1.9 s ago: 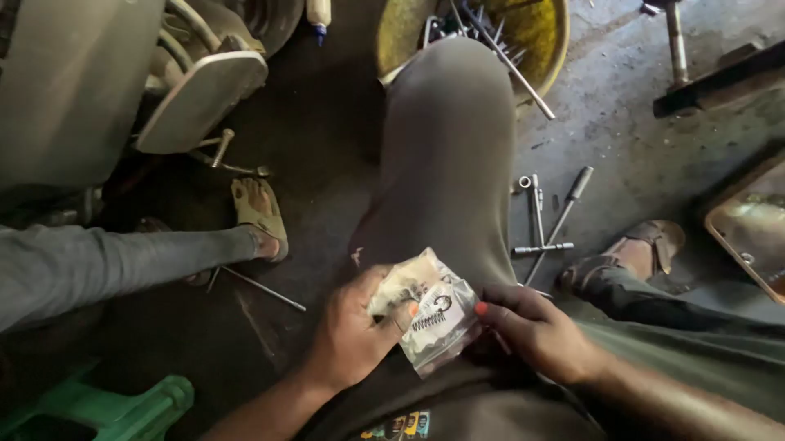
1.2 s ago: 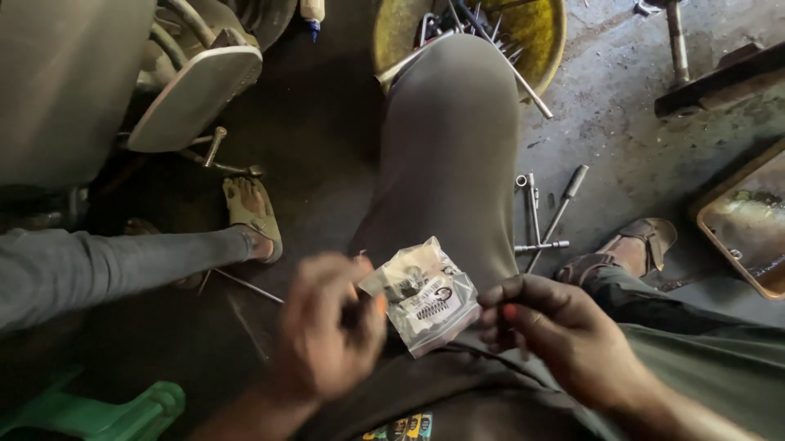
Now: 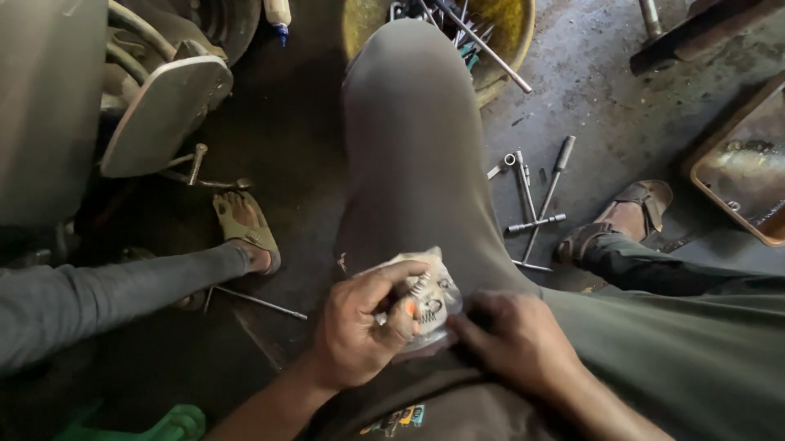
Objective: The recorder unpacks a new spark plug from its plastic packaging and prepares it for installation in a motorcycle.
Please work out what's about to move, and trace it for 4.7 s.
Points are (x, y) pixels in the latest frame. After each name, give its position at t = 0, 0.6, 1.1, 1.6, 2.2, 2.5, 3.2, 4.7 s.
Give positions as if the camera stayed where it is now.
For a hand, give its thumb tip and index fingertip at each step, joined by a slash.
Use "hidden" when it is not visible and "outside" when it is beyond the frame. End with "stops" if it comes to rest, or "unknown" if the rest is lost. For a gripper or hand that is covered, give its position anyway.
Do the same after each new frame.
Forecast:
clear plastic parts packet: (426, 298) (407, 273) stops
ribbed silver spark plug-like part: (410, 292) (393, 294) (416, 299) (483, 307) (476, 307) (474, 309) stops
left hand: (417, 311)/(421, 267) (384, 298)/(398, 280) (408, 313)/(423, 278) (479, 315)/(496, 296) (480, 318)/(496, 288) (479, 319)/(496, 289) (480, 328)/(484, 301) (475, 323)/(488, 297)
right hand: (454, 321)/(466, 317) (447, 335)/(427, 322) (474, 325)/(462, 311) (511, 322)/(507, 307) (513, 317)/(517, 302) (500, 322)/(505, 309) (493, 339)/(496, 322) (494, 338)/(493, 317)

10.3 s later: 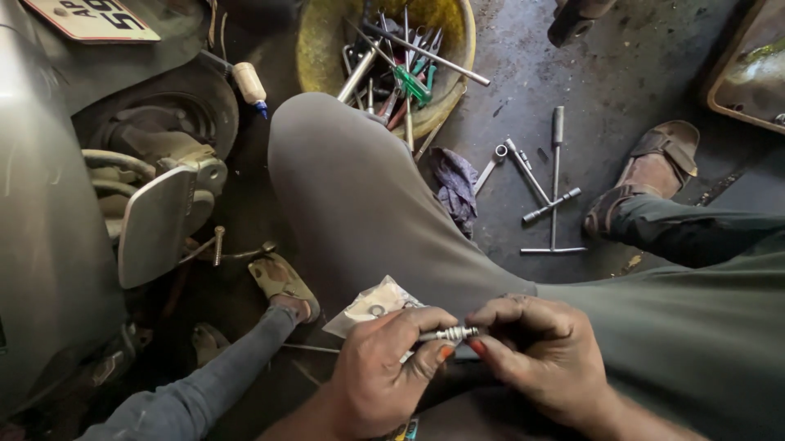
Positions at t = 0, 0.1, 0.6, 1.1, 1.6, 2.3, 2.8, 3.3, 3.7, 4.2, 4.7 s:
ribbed silver spark plug-like part: (449, 334) (450, 334) (442, 336) (444, 335) (445, 337) (443, 339) (444, 338) (449, 340) (446, 352) (466, 357) (485, 358)
small black rubber ring: (476, 331) (477, 330) (484, 325) (466, 336) (467, 339) (469, 337) (476, 331) (475, 338) (475, 354) (491, 353) (498, 356)
left hand: (449, 345)/(450, 322) (449, 345)/(450, 321) (439, 344)/(451, 330) (444, 346)/(452, 326) (445, 352)/(452, 328) (448, 355)/(449, 330) (454, 353)/(450, 325) (454, 353)/(453, 327) (446, 359)/(456, 352) (469, 376)/(464, 342) (481, 376)/(476, 345)
right hand: (481, 343)/(477, 325) (480, 342)/(475, 324) (491, 340)/(482, 320) (476, 351)/(471, 331) (475, 352)/(471, 334) (478, 349)/(478, 337) (491, 345)/(484, 334) (492, 351)/(483, 331) (487, 364)/(481, 346) (498, 362)/(491, 341) (504, 368)/(497, 350)

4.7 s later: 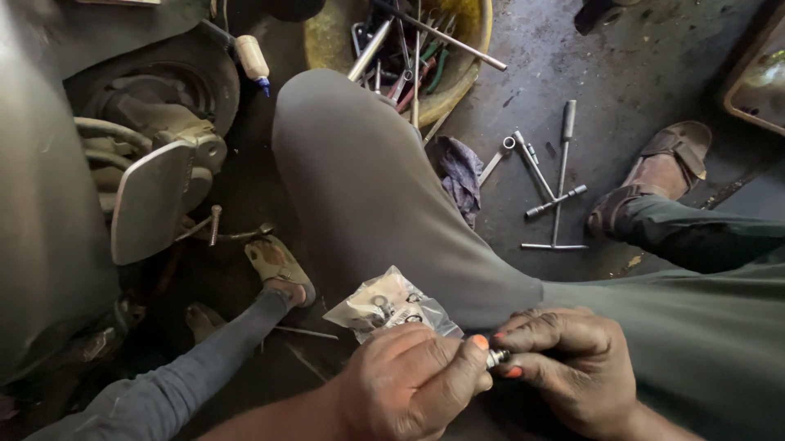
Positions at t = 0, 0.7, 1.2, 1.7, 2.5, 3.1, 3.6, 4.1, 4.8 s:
ribbed silver spark plug-like part: (492, 358) (503, 369) (506, 366) (509, 364) (499, 369) (524, 376) (515, 352) (514, 357) (506, 390)
small black rubber ring: (503, 355) (509, 368) hidden hidden hidden (547, 385) (533, 360) stops
left hand: (488, 377)/(487, 345) (485, 363)/(498, 362) (495, 382)/(508, 380) (492, 390)/(507, 364) (502, 387)/(465, 373) (525, 399)/(507, 365) (521, 371)/(499, 345) (513, 380)/(502, 350) (523, 422)/(478, 381)
right hand: (509, 368)/(502, 349) (511, 383)/(501, 371) (513, 383)/(502, 383) (509, 384)/(500, 391) (533, 399)/(511, 354) (560, 408)/(517, 413) (547, 364)/(537, 364) (536, 367)/(542, 367) (531, 403)/(538, 394)

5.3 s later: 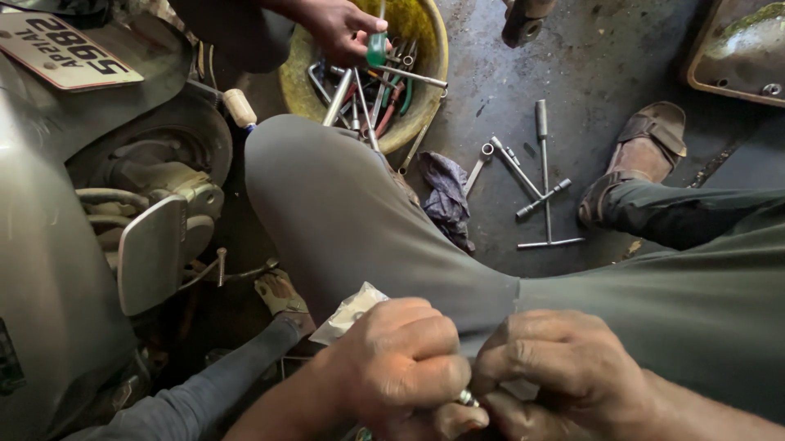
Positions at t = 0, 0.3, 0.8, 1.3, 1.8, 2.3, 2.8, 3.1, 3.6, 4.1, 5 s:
ribbed silver spark plug-like part: (464, 397) (464, 360) (474, 345) (481, 353) (469, 352) (480, 350) (430, 308) (392, 284) (468, 192) (521, 148) (525, 142)
small black rubber ring: (481, 362) (478, 362) (487, 343) (486, 348) (485, 353) (467, 329) (446, 302) (387, 263) hidden hidden hidden
left hand: (483, 424)/(439, 384) (475, 372)/(450, 343) (461, 357)/(465, 323) (451, 361)/(472, 335) (468, 365)/(447, 337) (471, 367)/(463, 333) (435, 328)/(440, 297) (384, 291)/(406, 276) (459, 196)/(471, 169) (516, 156)/(518, 133) (523, 142)/(524, 125)
right hand: (491, 399)/(487, 388) (489, 362)/(484, 349) (490, 361)/(485, 330) (493, 369)/(481, 353) (491, 368)/(481, 331) (495, 357)/(489, 352) (548, 282)/(548, 268) (532, 268)/(512, 263) (570, 180)/(533, 175) (637, 96)/(607, 80) (608, 112)/(591, 98)

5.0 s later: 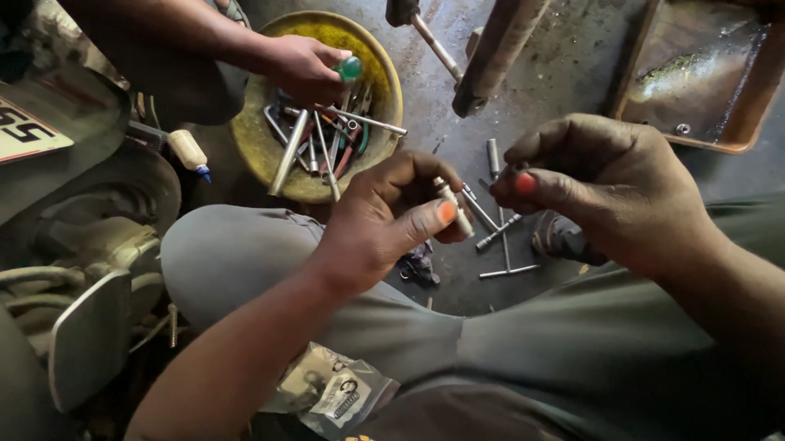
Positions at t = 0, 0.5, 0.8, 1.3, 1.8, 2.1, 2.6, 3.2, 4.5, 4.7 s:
ribbed silver spark plug-like part: (453, 207) (451, 208) (453, 204) (463, 195) (457, 186) (456, 190) (459, 194) (457, 213) (442, 252) (441, 254)
left hand: (449, 209)/(454, 188) (448, 210)/(452, 192) (447, 205)/(455, 185) (450, 211)/(453, 182) (441, 203)/(439, 184) (439, 203)/(441, 187) (437, 213)/(440, 192) (434, 225)/(438, 208) (457, 292)/(438, 264) (451, 294)/(444, 259)
right hand: (527, 181)/(515, 163) (527, 194)/(522, 180) (532, 191)/(522, 180) (527, 200)/(510, 175) (501, 204)/(506, 186) (493, 204)/(498, 175) (499, 217)/(501, 192) (491, 241)/(489, 216) (476, 274)/(470, 260) (472, 278)/(465, 265)

